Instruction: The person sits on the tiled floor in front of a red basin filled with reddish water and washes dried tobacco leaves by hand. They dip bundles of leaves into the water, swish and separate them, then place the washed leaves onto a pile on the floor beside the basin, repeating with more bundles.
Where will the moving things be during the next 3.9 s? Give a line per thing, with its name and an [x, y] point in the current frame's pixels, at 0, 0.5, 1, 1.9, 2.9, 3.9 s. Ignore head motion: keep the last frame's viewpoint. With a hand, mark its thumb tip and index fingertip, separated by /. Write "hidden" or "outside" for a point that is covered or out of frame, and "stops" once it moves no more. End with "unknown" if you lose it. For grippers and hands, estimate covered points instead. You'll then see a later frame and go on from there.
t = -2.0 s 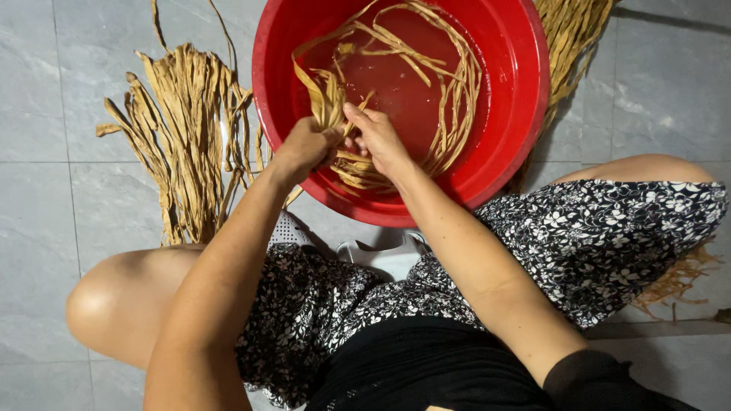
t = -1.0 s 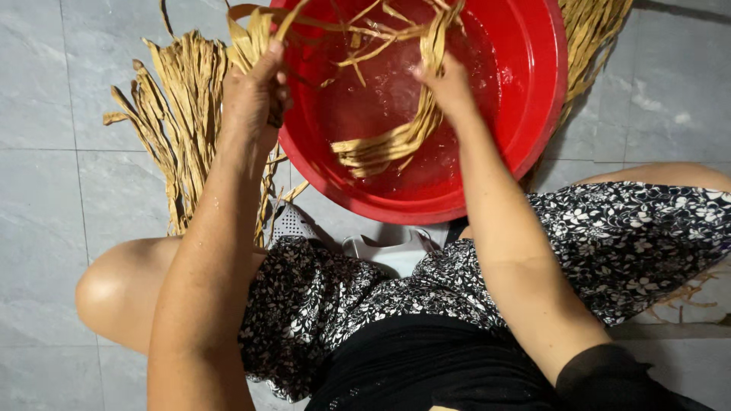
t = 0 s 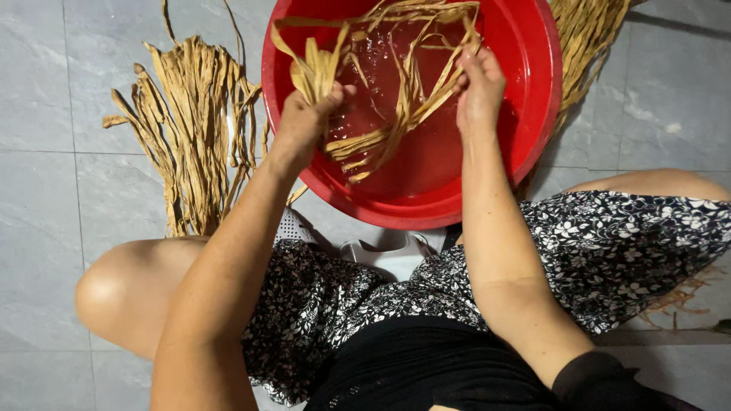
bundle of tan tobacco leaves: [315, 75] [351, 86] [345, 93] [331, 86] [348, 94] [255, 43]
left hand: [338, 91]/[342, 89] [370, 111]/[369, 112] [358, 113]/[358, 124] [354, 110]/[352, 104] [371, 123]/[365, 118] [276, 54]/[278, 67]
right hand: [465, 49]/[464, 49] [438, 41]/[431, 40] [442, 61]/[430, 74] [439, 57]/[446, 87] [442, 39]/[432, 37] [419, 96]/[412, 116]

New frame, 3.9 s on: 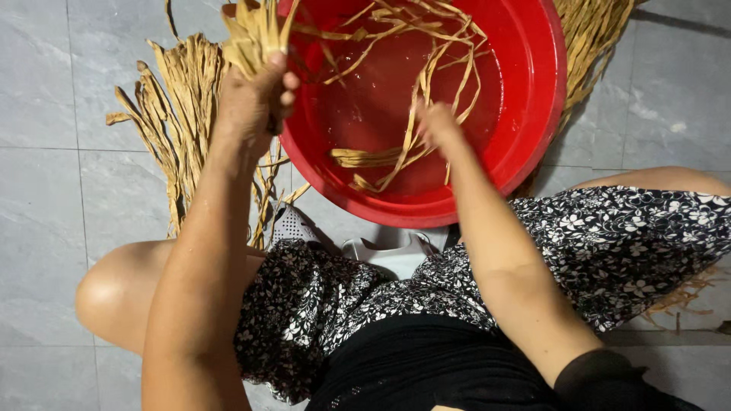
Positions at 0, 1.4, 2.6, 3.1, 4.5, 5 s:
bundle of tan tobacco leaves: [258, 40] [346, 100] [303, 64] [353, 96] [267, 44] [326, 77]
left hand: [278, 51]/[280, 64] [360, 130]/[364, 133] [337, 95]/[331, 92] [372, 127]/[370, 121] [297, 54]/[294, 66] [354, 110]/[351, 107]
right hand: [421, 94]/[415, 114] [365, 99]/[361, 110] [426, 77]/[421, 95] [460, 33]/[447, 52] [415, 138]/[426, 158] [427, 64]/[424, 83]

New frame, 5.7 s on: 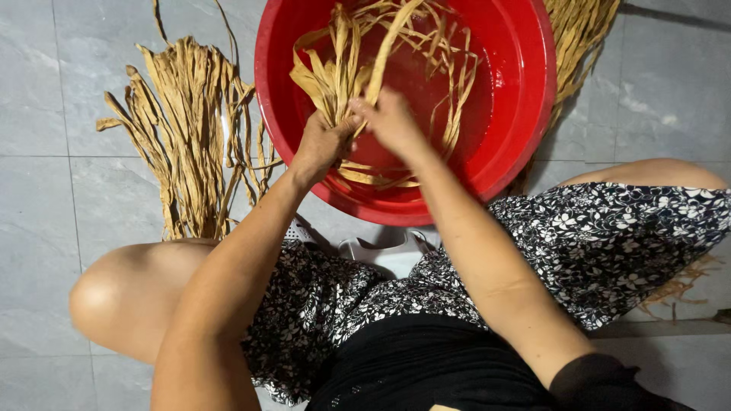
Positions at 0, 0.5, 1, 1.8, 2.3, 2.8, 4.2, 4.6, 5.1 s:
bundle of tan tobacco leaves: [337, 86] [352, 102] [271, 52] [327, 89] [292, 54] [292, 67] [307, 73] [297, 72] [328, 74]
left hand: [359, 117]/[359, 118] [372, 134]/[360, 136] [304, 73]/[299, 79] [344, 117]/[346, 132] [306, 96]/[305, 95] [322, 92]/[318, 93] [335, 98]/[331, 115] [325, 98]/[324, 100] [339, 114]/[333, 99]
right hand: [351, 91]/[353, 97] [467, 9]/[452, 36] [439, 130]/[447, 135] [347, 101]/[333, 121] [475, 54]/[449, 67] [397, 163]/[393, 146] [458, 78]/[435, 100] [387, 178]/[394, 177] [367, 138]/[363, 136]

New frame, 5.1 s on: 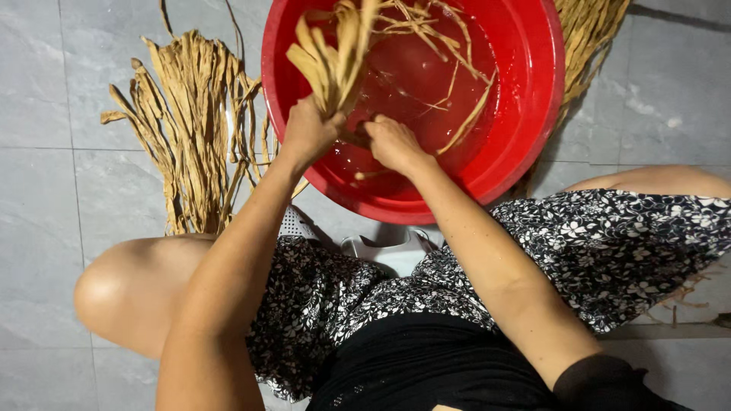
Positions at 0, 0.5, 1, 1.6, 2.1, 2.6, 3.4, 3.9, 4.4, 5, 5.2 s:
bundle of tan tobacco leaves: [333, 71] [335, 83] [339, 89] [350, 92] [296, 66] [344, 78] [359, 96] [347, 89] [414, 101] [349, 90] [347, 97]
left hand: [344, 111]/[338, 95] [348, 132]/[351, 122] [354, 138]/[359, 136] [364, 133]/[359, 137] [329, 94]/[326, 94] [359, 121]/[351, 113] [375, 139]/[368, 159] [359, 143]/[357, 157] [401, 192]/[395, 187] [373, 165]/[356, 135] [381, 166]/[351, 141]
right hand: [371, 136]/[367, 134] [359, 106]/[357, 129] [357, 102]/[369, 121] [414, 79]/[408, 101] [379, 180]/[384, 180] [361, 127]/[355, 118] [408, 85]/[399, 87] [339, 105]/[333, 103] [411, 75]/[408, 83] [340, 121]/[333, 135] [337, 129]/[336, 137]

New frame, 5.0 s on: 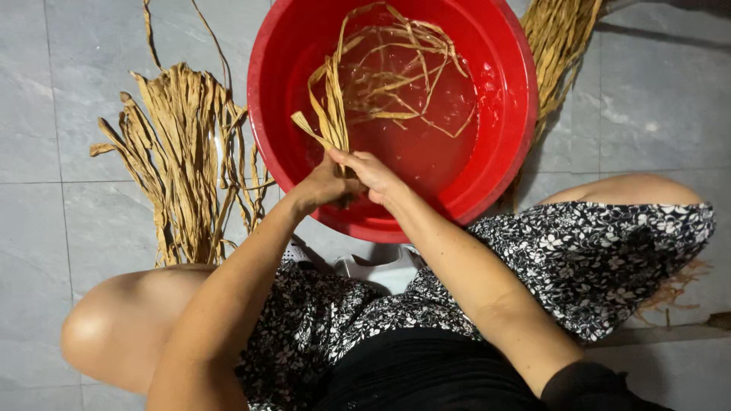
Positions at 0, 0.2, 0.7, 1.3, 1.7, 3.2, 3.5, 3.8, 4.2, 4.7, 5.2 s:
bundle of tan tobacco leaves: [335, 114] [333, 120] [403, 105] [395, 118] [440, 22] hidden hidden [550, 81] [550, 83] [548, 25] [548, 25]
left hand: [362, 185]/[345, 156] [370, 186]/[340, 162] [338, 165]/[324, 146] [348, 148]/[335, 129] [346, 144]/[334, 121] [334, 165]/[328, 147] [337, 167]/[333, 144] [342, 165]/[339, 142] [342, 164]/[339, 143] [318, 145]/[311, 123] [160, 114]/[151, 108]
right hand: [327, 145]/[322, 157] [325, 152]/[324, 160] [420, 131]/[424, 130] [429, 122]/[431, 118] [611, 31]/[624, 6] unknown

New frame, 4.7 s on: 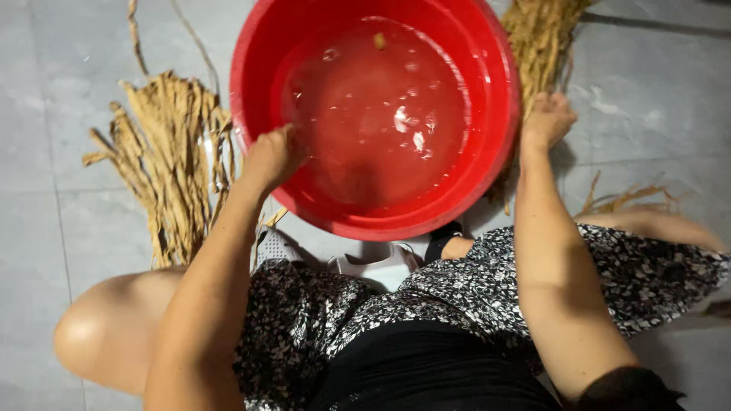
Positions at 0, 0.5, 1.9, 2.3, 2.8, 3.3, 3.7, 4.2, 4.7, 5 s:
bundle of tan tobacco leaves: [153, 171] [153, 171] [199, 192] [121, 166] [93, 194] [187, 164] [192, 128] [263, 6] [401, 52] [412, 83]
left hand: [306, 147]/[299, 125] [148, 122]/[140, 116] [216, 188]/[202, 193] [146, 155]/[136, 155] [97, 144]/[91, 135] [237, 173]/[222, 125] [221, 150]/[195, 107] [178, 182]/[181, 169] [175, 203]/[170, 190] [202, 192]/[197, 176]
right hand: [541, 77]/[552, 84] [323, 182]/[328, 150] [337, 215]/[330, 174] [325, 207]/[319, 164] [309, 205]/[308, 151] [235, 175]/[213, 88] [229, 90]/[230, 68] outside [420, 66]/[441, 56] [441, 94]/[467, 96]

